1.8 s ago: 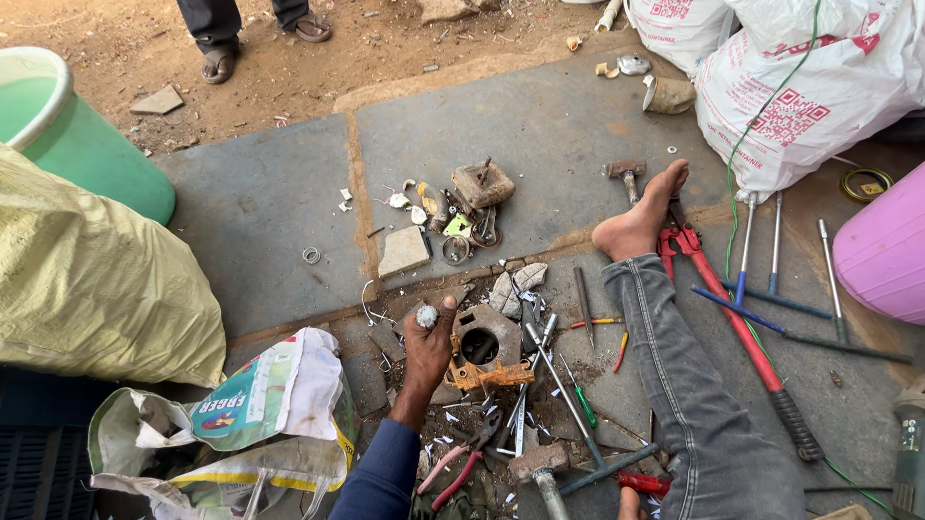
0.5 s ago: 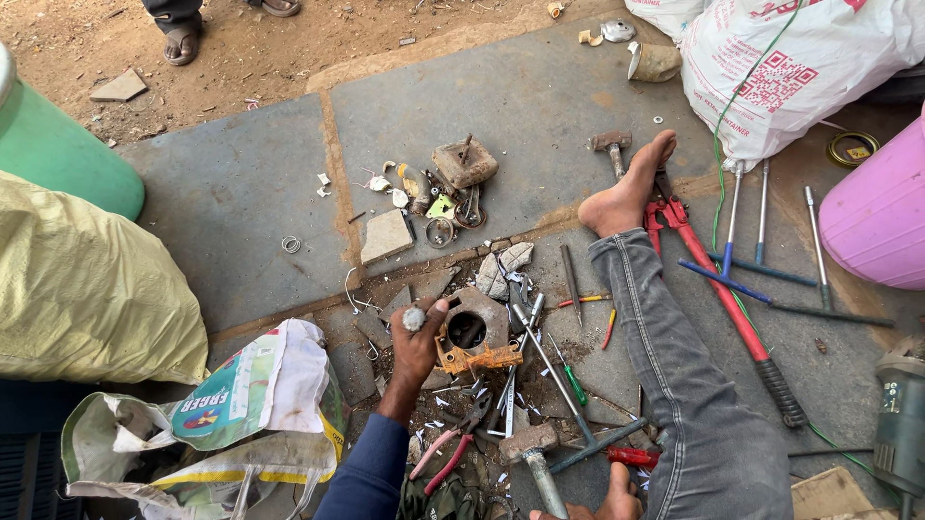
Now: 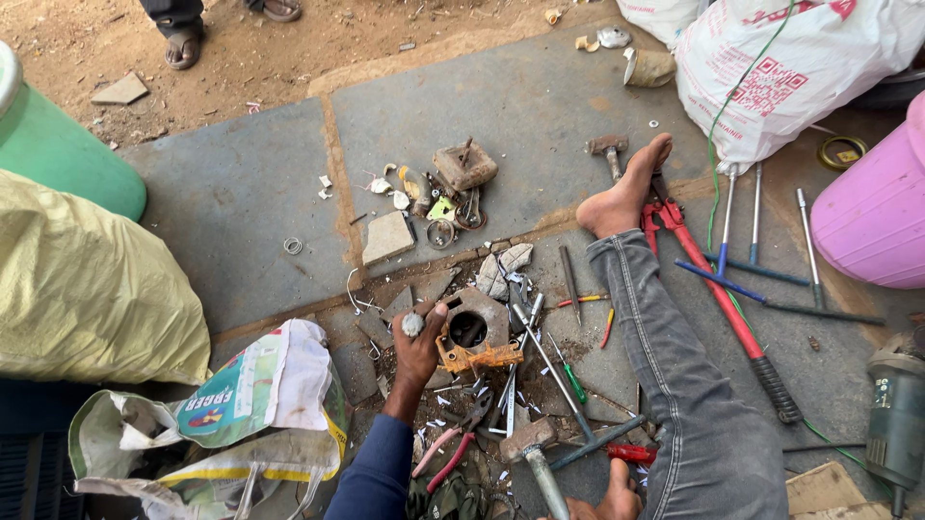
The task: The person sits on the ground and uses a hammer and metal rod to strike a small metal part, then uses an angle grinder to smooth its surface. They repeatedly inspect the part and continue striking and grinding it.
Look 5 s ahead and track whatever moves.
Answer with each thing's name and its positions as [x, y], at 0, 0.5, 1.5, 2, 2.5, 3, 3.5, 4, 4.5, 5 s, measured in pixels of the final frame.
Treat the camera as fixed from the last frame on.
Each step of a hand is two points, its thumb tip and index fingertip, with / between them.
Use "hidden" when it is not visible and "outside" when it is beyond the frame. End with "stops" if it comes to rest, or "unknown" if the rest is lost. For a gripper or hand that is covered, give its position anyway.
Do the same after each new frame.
sledge hammer with metal handle: [538, 462] [561, 326] [520, 286] [665, 108] [666, 123] [667, 138] [669, 152] [547, 186] [523, 266] [530, 436]
thick metal rod (chisel): [412, 326] [427, 311] [434, 296] [426, 277] [378, 306] [400, 282] [414, 281] [408, 280] [423, 286] [324, 376]
left hand: [444, 306]/[435, 303] [459, 286]/[461, 311] [481, 277]/[476, 279] [469, 273]/[464, 285] [436, 271]/[427, 279] [446, 247]/[436, 246] [451, 269]/[446, 288] [453, 265]/[451, 280] [454, 258]/[445, 255] [382, 347]/[378, 363]
right hand: [597, 177]/[671, 126] [567, 392]/[568, 374] [548, 335]/[555, 327] [595, 272]/[594, 266] unknown

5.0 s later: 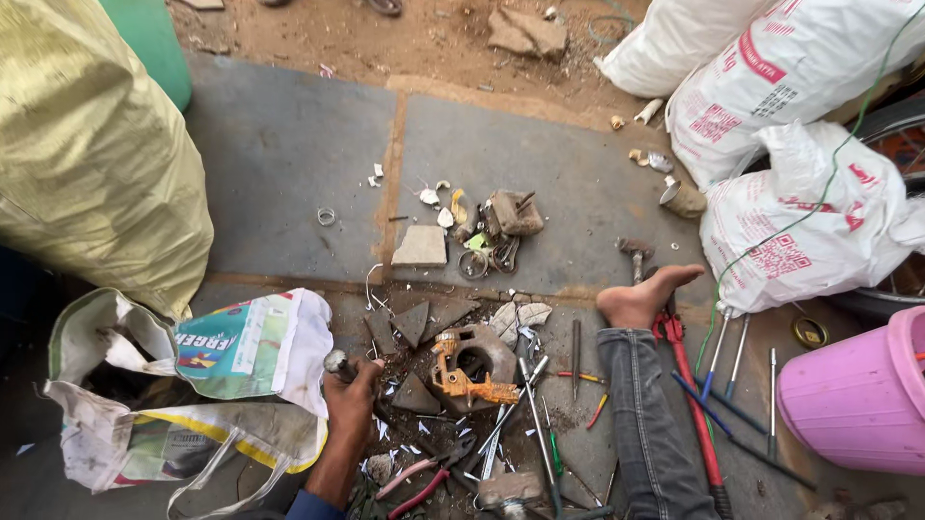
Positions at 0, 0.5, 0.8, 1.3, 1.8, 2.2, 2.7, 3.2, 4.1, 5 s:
sledge hammer with metal handle: [512, 498] [455, 517] stops
thick metal rod (chisel): [340, 367] [381, 357] [390, 357] [407, 368] stops
orange metal spray-gun part: [470, 384] [470, 384] [470, 384] [449, 376] [475, 398] [473, 426] [470, 426] [466, 414] [462, 414] [467, 431]
left hand: [383, 356]/[374, 371] [405, 377]/[398, 381] [404, 386]/[396, 371] [409, 395]/[390, 366] [451, 437]/[454, 374] [461, 445]/[468, 416] [471, 454]/[477, 434] [458, 441]/[461, 433] [449, 429]/[457, 419] [448, 451]/[460, 431]
right hand: [625, 257]/[674, 249] [618, 273]/[697, 259] [574, 343]/[608, 328] [459, 378]/[446, 344] [481, 418]/[496, 403] [463, 442]/[492, 426] [457, 440]/[485, 422] [500, 407]/[513, 383] [454, 483]/[472, 449] [468, 486]/[479, 472]

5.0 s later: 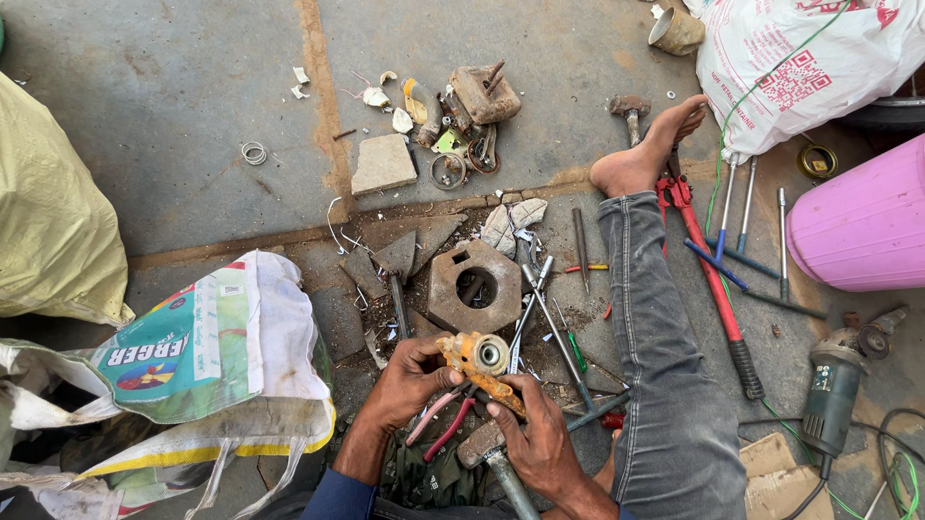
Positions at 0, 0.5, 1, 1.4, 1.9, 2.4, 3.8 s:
orange metal spray-gun part: [480, 364] [474, 389] [470, 396] [481, 369] [501, 352] [483, 367] [515, 376]
left hand: [463, 379]/[471, 354] [431, 354]/[453, 315] [426, 347]/[450, 338] [439, 327]/[447, 336] [464, 345]/[472, 342] [470, 354]/[478, 338] [444, 345]/[459, 388]
right hand: [492, 407]/[499, 388] [521, 411]/[488, 432] [513, 413]/[475, 442] [508, 412]/[502, 387] [510, 383]/[523, 344] [481, 413]/[489, 362] [561, 334]/[552, 325]

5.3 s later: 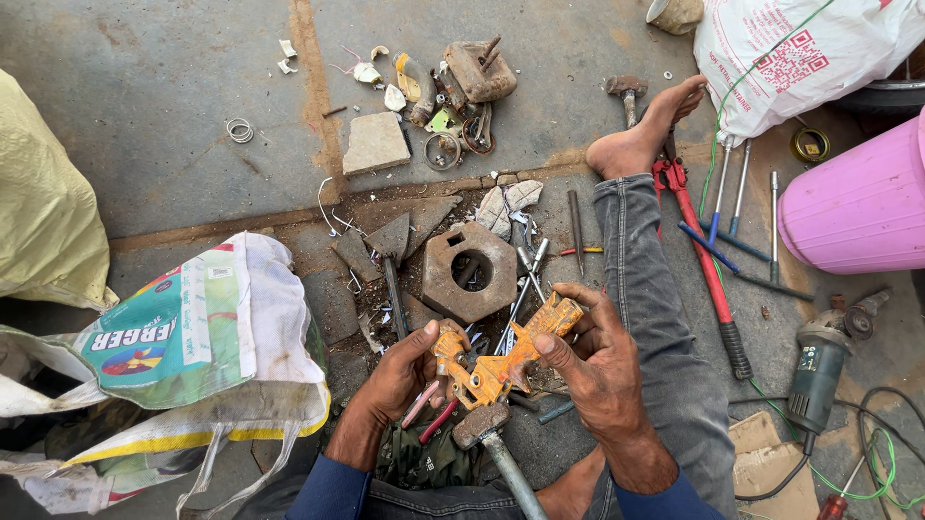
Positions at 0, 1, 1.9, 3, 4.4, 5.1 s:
orange metal spray-gun part: [499, 364] [499, 341] [503, 318] [466, 367] [457, 356] [478, 346]
left hand: [428, 321]/[466, 346] [444, 331]/[466, 374] [448, 344]/[455, 307] [436, 328]/[465, 311] [423, 325]/[449, 302] [418, 315]/[415, 312]
right hand: [539, 339]/[557, 292] [562, 299]/[557, 289] [573, 328]/[570, 295] [503, 374]/[485, 389] [483, 372]/[481, 413] [513, 378]/[478, 412]

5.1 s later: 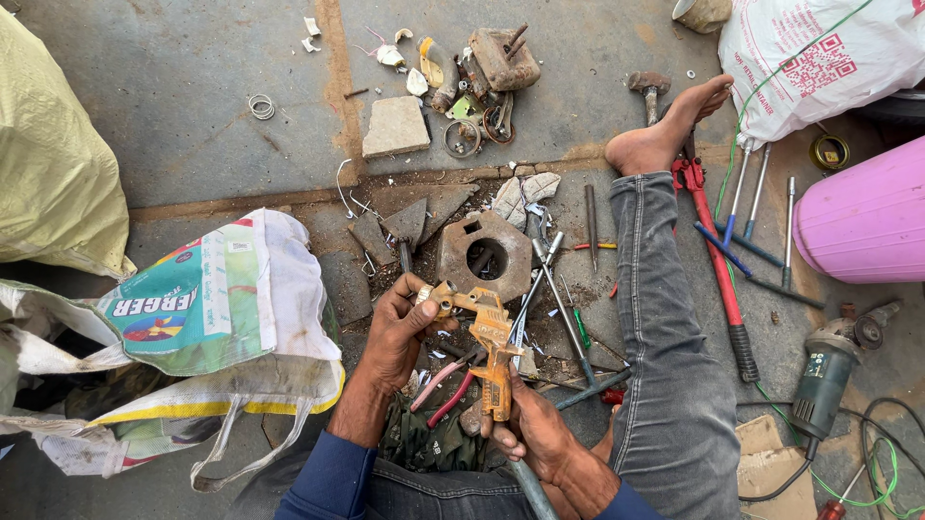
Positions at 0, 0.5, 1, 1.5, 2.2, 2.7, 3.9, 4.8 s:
orange metal spray-gun part: [488, 335] [490, 326] [495, 313] [507, 319] [490, 327] [472, 355] [473, 349] [484, 327]
left hand: [433, 300]/[429, 298] [430, 304]/[425, 296] [441, 300]/[441, 291] [448, 299]/[451, 309] [463, 317]/[472, 319] [452, 318]/[454, 289] [454, 313]/[460, 288] [452, 304]/[443, 280]
right hand: [521, 369]/[484, 400] [523, 375]/[503, 424] [546, 361]/[520, 401] [564, 345]/[523, 391] [531, 364]/[510, 404] [499, 436]/[496, 437] [498, 440]/[495, 444] [511, 403]/[501, 426]

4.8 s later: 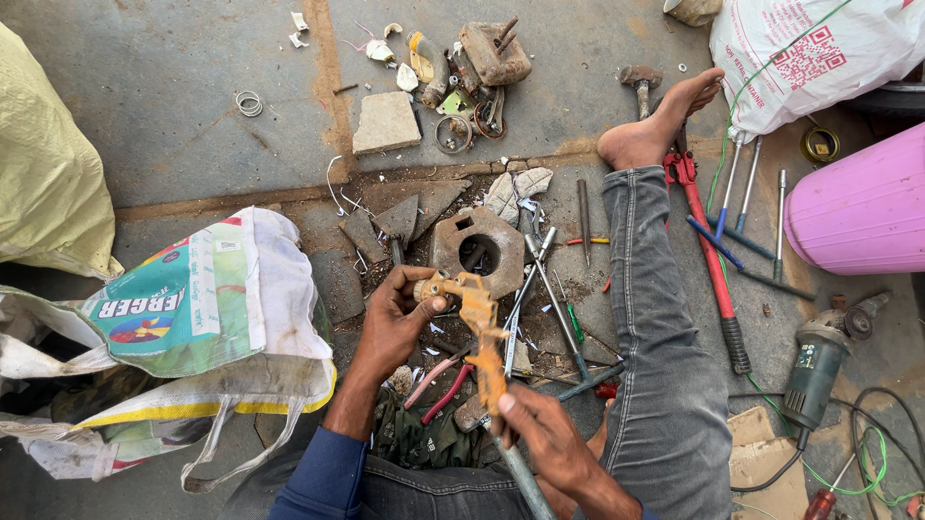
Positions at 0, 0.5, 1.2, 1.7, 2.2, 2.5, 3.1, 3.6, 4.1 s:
orange metal spray-gun part: [478, 324] [473, 291] [476, 265] [476, 265] [477, 262] [477, 261] [473, 259] stops
left hand: [446, 301]/[437, 278] [445, 321]/[414, 303] [460, 347]/[449, 315] [450, 335]/[435, 311] [464, 326]/[433, 310] [469, 316]/[435, 299] [448, 302]/[412, 281] [437, 300]/[415, 275] [433, 303]/[415, 277]
right hand: [507, 399]/[497, 423] [534, 307]/[522, 311] [522, 300]/[525, 292] [508, 463]/[528, 455] [498, 476]/[524, 463] [498, 476]/[524, 464] [498, 476]/[523, 464] [496, 473]/[525, 461] [508, 316]/[523, 282]

